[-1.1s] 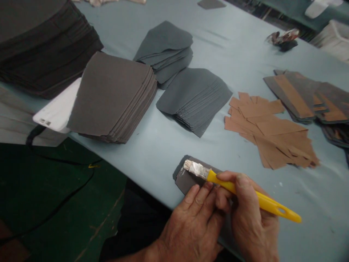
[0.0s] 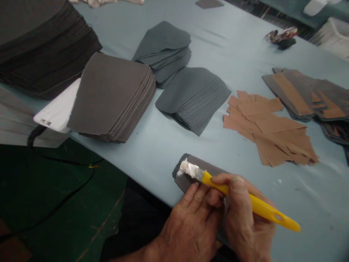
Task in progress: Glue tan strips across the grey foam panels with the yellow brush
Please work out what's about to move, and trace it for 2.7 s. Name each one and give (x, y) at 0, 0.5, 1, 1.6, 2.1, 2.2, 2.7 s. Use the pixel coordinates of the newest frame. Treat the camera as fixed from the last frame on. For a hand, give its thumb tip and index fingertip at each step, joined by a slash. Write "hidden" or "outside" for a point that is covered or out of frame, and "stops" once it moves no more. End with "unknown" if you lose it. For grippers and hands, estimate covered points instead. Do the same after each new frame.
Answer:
yellow glue brush: (237, 194) (247, 198) (275, 201) outside outside outside outside
left hand: (227, 232)/(228, 197) (229, 236)/(227, 196) (227, 238)/(226, 196) (219, 227)/(225, 197) (217, 219)/(223, 195) stops
right hand: (233, 177)/(212, 185) (242, 177)/(218, 185) (275, 183)/(240, 187) outside/(339, 233) outside outside/(333, 261) outside/(318, 253)

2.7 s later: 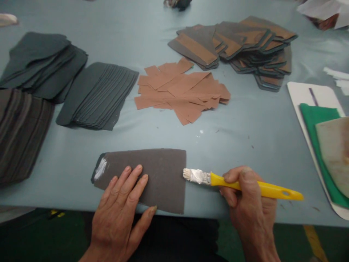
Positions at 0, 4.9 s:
yellow glue brush: (243, 185) (230, 33)
right hand: (242, 167)/(226, 183) (205, 47)/(215, 41)

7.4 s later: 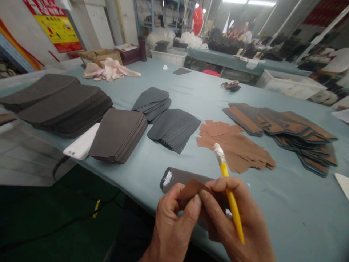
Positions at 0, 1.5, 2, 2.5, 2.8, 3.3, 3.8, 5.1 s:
yellow glue brush: (229, 191) (192, 174) (190, 173) stops
tan strip: (200, 198) (181, 188) stops
left hand: (199, 194)/(202, 200) (167, 205)/(172, 200) (166, 204)/(172, 200) (167, 204)/(171, 199) (167, 203)/(171, 199) (166, 200)/(170, 194) (172, 200)/(175, 189) (171, 200)/(175, 193)
right hand: (204, 191)/(211, 194) (180, 180)/(183, 180) stops

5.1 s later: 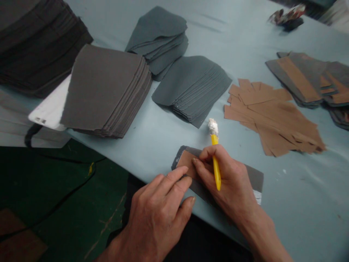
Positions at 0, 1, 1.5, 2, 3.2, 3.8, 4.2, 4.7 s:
left hand: (188, 191)/(192, 179) (188, 194)/(192, 184) (188, 194)/(192, 184) (187, 196)/(192, 189) (188, 192)/(191, 183) stops

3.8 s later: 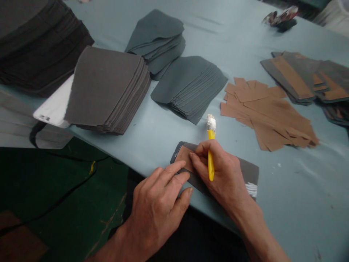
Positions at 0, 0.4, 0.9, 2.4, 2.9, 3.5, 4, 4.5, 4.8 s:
left hand: (186, 182)/(189, 175) (186, 183)/(189, 176) (186, 183)/(189, 176) (184, 181)/(189, 181) (185, 180)/(188, 181) (185, 181)/(189, 181) (184, 184)/(189, 183) (177, 171)/(191, 163) (181, 162)/(187, 156)

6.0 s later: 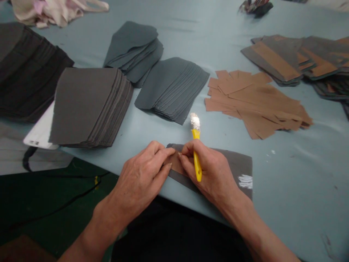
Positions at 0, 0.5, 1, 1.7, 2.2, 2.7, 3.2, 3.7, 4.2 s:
yellow glue brush: (196, 147) (196, 147) (202, 151) (231, 166) (271, 180) (281, 184) (280, 180) (279, 175) (288, 177)
tan strip: (185, 167) (186, 167) (197, 170) (202, 173) (210, 176) (212, 175) (211, 172) (210, 170) (211, 169)
right hand: (184, 156)/(186, 160) (183, 158)/(184, 159) (192, 161)/(191, 163) (216, 171)/(218, 175) (245, 183)/(250, 187) (257, 187)/(261, 192) (259, 184)/(261, 188) (258, 179)/(260, 182) (262, 176)/(265, 181)

